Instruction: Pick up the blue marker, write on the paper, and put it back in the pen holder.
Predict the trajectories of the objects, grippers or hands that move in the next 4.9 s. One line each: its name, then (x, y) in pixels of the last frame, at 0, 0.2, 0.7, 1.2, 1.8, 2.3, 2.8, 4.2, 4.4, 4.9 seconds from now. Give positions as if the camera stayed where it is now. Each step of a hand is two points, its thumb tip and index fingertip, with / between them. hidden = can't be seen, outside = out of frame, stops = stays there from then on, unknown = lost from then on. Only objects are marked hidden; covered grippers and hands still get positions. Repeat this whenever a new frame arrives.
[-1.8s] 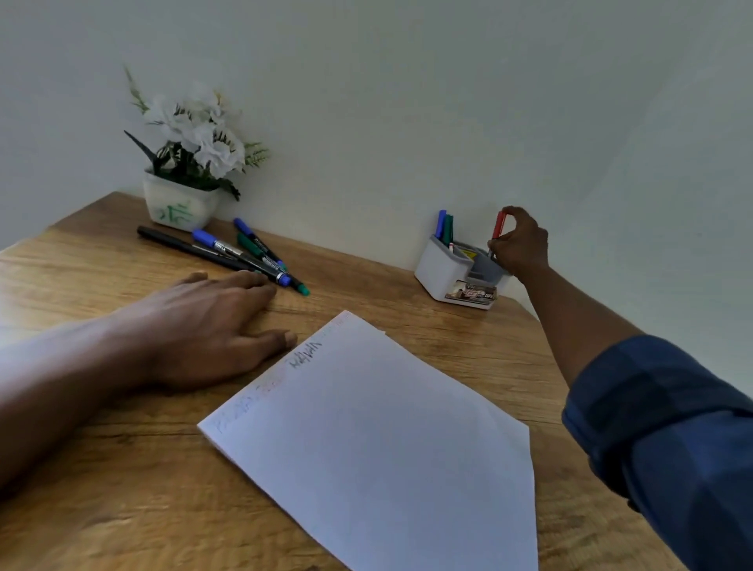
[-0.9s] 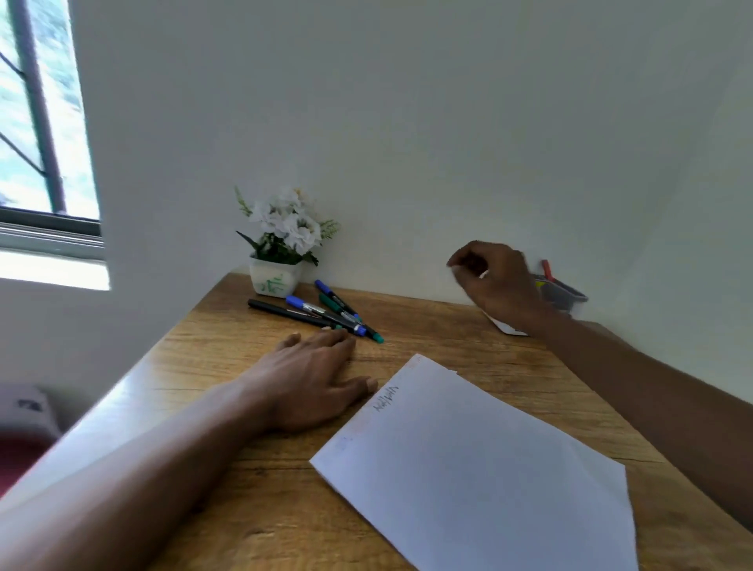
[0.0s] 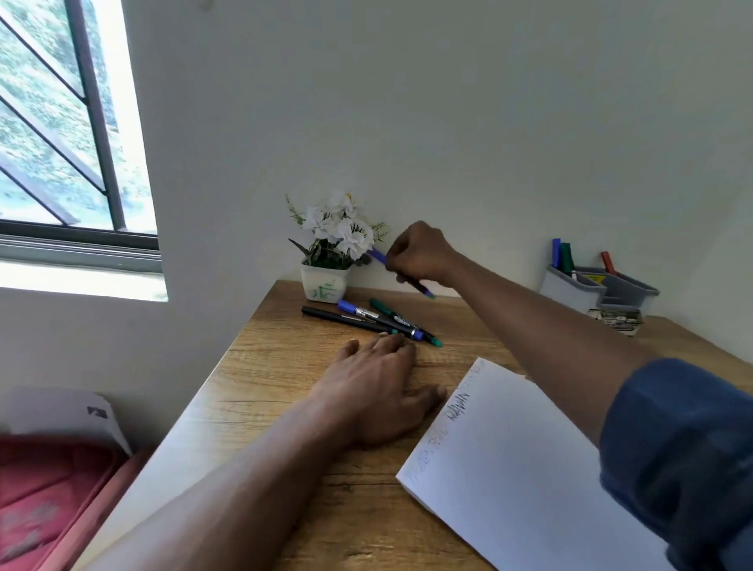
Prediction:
slim blue marker with black barrel: (401, 273) (448, 261) (515, 374) (529, 374) (539, 379) (557, 350) (584, 393) (555, 427) (556, 429) (555, 423)
slim blue marker cap: (379, 255) (417, 257) (462, 361) (483, 360) (416, 359) (413, 368) stops
left hand: (446, 388)/(419, 339) (448, 387)/(420, 329) (461, 372)/(467, 333) (470, 358)/(474, 350) (418, 366)/(418, 347) (453, 382)/(402, 322) (447, 404)/(391, 332) (447, 422)/(399, 337) stops
right hand: (392, 271)/(395, 269) (443, 246)/(436, 245) (489, 364)/(481, 368) (489, 368)/(517, 385) (483, 392)/(500, 376) (523, 341)/(498, 314) (537, 401)/(484, 379) (472, 469)/(483, 474) (472, 469)/(485, 476) (473, 461)/(483, 469)

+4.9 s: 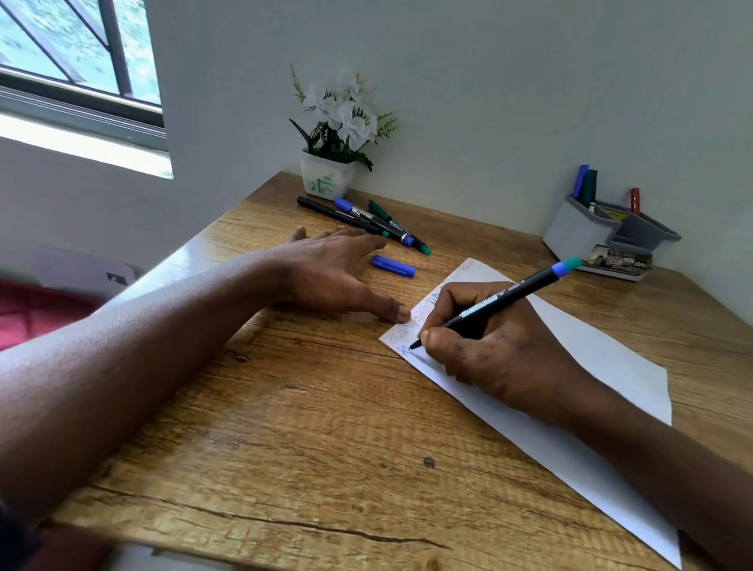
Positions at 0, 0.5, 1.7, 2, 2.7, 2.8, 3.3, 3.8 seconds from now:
slim blue marker with black barrel: (498, 303) (502, 306) (507, 302) (503, 302) (528, 284) (537, 275) (548, 253) (515, 260)
slim blue marker cap: (393, 266) (393, 266) (393, 266) (393, 266) (395, 268) (395, 267) (430, 228) (441, 249)
left hand: (409, 309)/(385, 239) (409, 308)/(387, 240) (413, 312)/(388, 242) (410, 308)/(389, 242) (403, 277)/(405, 248) (402, 277)/(407, 251) (425, 213)/(440, 215) (436, 237)/(449, 246)
right hand: (419, 340)/(427, 347) (422, 341)/(433, 347) (426, 328)/(437, 337) (427, 328)/(436, 337) (504, 262)/(450, 266) (514, 260)/(465, 253) (560, 244)/(522, 232) (531, 254)/(502, 247)

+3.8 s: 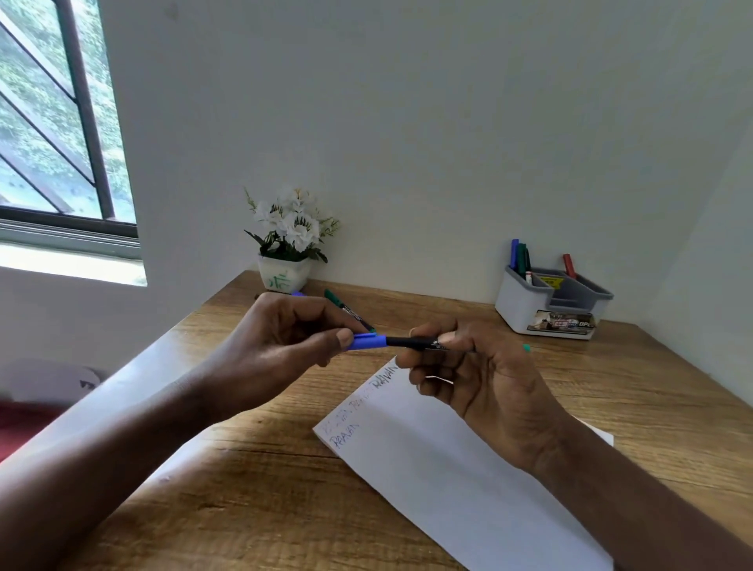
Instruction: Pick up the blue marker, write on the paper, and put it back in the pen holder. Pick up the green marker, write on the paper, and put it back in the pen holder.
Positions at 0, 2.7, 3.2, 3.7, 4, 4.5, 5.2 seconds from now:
slim blue marker with black barrel: (438, 344) (573, 265) stops
slim blue marker cap: (366, 341) (572, 259) stops
green marker with black barrel: (351, 312) (351, 312) (351, 312) (366, 274) (405, 308) (409, 358) (410, 364)
green marker cap: (334, 299) (334, 299) (334, 299) (341, 255) (373, 300) (374, 350) (337, 352)
left hand: (350, 336)/(366, 341) (363, 373)/(353, 321) (365, 376)/(349, 325) (366, 375)/(350, 326) (362, 326)/(351, 295) (374, 355)/(382, 338) (336, 353)/(333, 339)
right hand: (439, 342)/(411, 338) (592, 240)/(584, 226) (362, 289)/(367, 287) (356, 268)/(356, 264) (395, 312)/(386, 299) (401, 362)/(387, 342) (408, 363)/(395, 344)

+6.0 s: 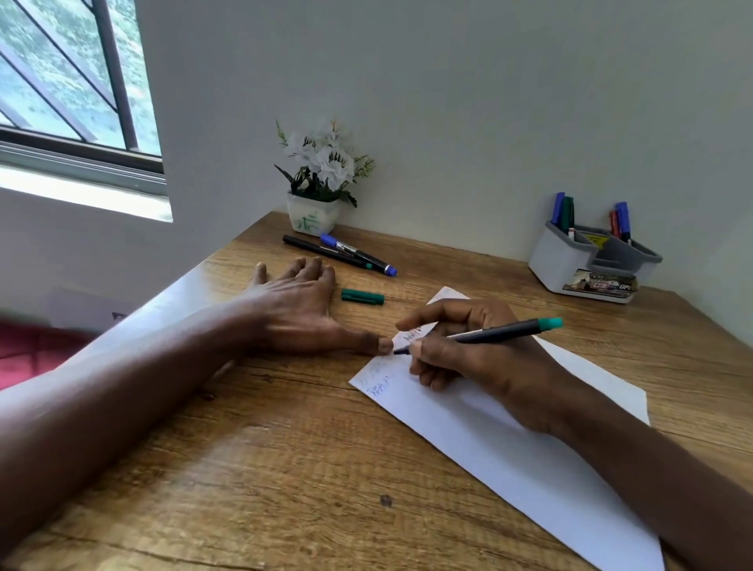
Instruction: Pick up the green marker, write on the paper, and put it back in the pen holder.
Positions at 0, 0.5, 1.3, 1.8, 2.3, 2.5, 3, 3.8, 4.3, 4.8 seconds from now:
green marker with black barrel: (482, 337) (461, 320) (471, 318) (468, 320) (470, 320) (474, 317) (475, 314) (475, 314) (504, 305) (506, 297)
green marker cap: (362, 297) (362, 297) (362, 297) (362, 297) (362, 297) (362, 297) (362, 297) (362, 297) (362, 297) (377, 265)
left hand: (385, 337)/(330, 264) (384, 338)/(334, 266) (383, 337)/(336, 268) (384, 337)/(339, 269) (383, 337)/(339, 269) (383, 337)/(339, 269) (385, 337)/(341, 270) (385, 337)/(340, 271) (389, 317)/(357, 269) (376, 273)/(377, 267)
right hand: (411, 345)/(401, 333) (402, 363)/(407, 361) (409, 359)/(416, 359) (408, 358)/(415, 360) (409, 355)/(415, 357) (415, 349)/(418, 351) (413, 349)/(421, 353) (412, 343)/(421, 349) (441, 315)/(430, 312) (477, 293)/(456, 287)

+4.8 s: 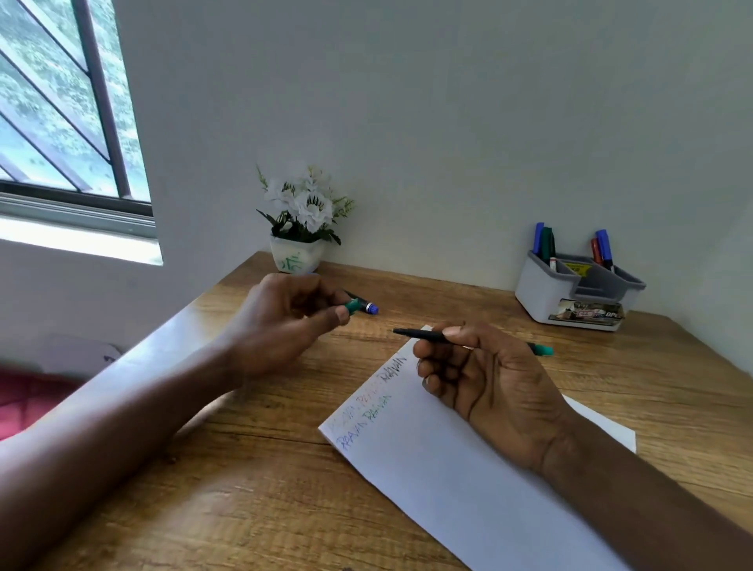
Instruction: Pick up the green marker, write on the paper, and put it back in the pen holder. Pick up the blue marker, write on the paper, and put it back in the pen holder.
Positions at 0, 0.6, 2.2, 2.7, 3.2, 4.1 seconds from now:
green marker with black barrel: (474, 341) (443, 345) (654, 214) (613, 240) (610, 245) (605, 253)
green marker cap: (352, 307) (380, 343) (672, 181) (616, 224) (612, 233) (605, 248)
thick blue permanent marker: (356, 300) (356, 300) (356, 300) (356, 300) (356, 300) (355, 280)
wide blue marker cap: (310, 279) (310, 279) (310, 279) (310, 279) (310, 279) (324, 272)
left hand: (349, 316)/(351, 310) (378, 347)/(386, 341) (382, 374)/(379, 315) unknown
right hand: (446, 337)/(427, 330) (422, 345)/(415, 342) (648, 216)/(664, 200) (611, 256)/(619, 252) (605, 233)/(603, 228) (343, 279)/(342, 272)

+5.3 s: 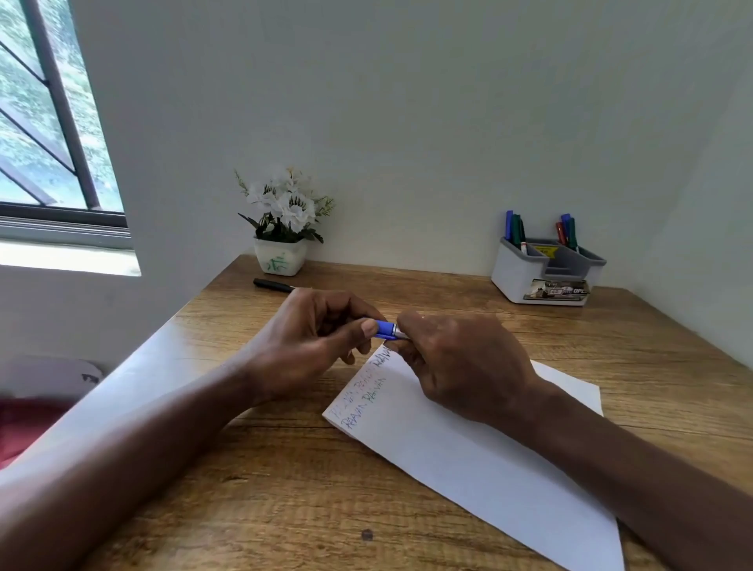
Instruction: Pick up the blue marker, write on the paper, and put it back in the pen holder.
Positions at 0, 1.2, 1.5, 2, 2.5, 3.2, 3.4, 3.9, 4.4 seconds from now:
thick blue permanent marker: (409, 336) (424, 342) (418, 313) (435, 347) (421, 342) (430, 335) stops
wide blue marker cap: (382, 330) (352, 336) stops
left hand: (373, 325)/(385, 326) (370, 357)/(335, 306) stops
right hand: (393, 342)/(408, 338) (415, 333)/(389, 305) (441, 345)/(377, 328) (389, 359)/(382, 356) (383, 373)/(395, 373) (391, 364)/(406, 367) (389, 365)/(398, 367) (391, 357)/(401, 362) (390, 358)/(397, 363)

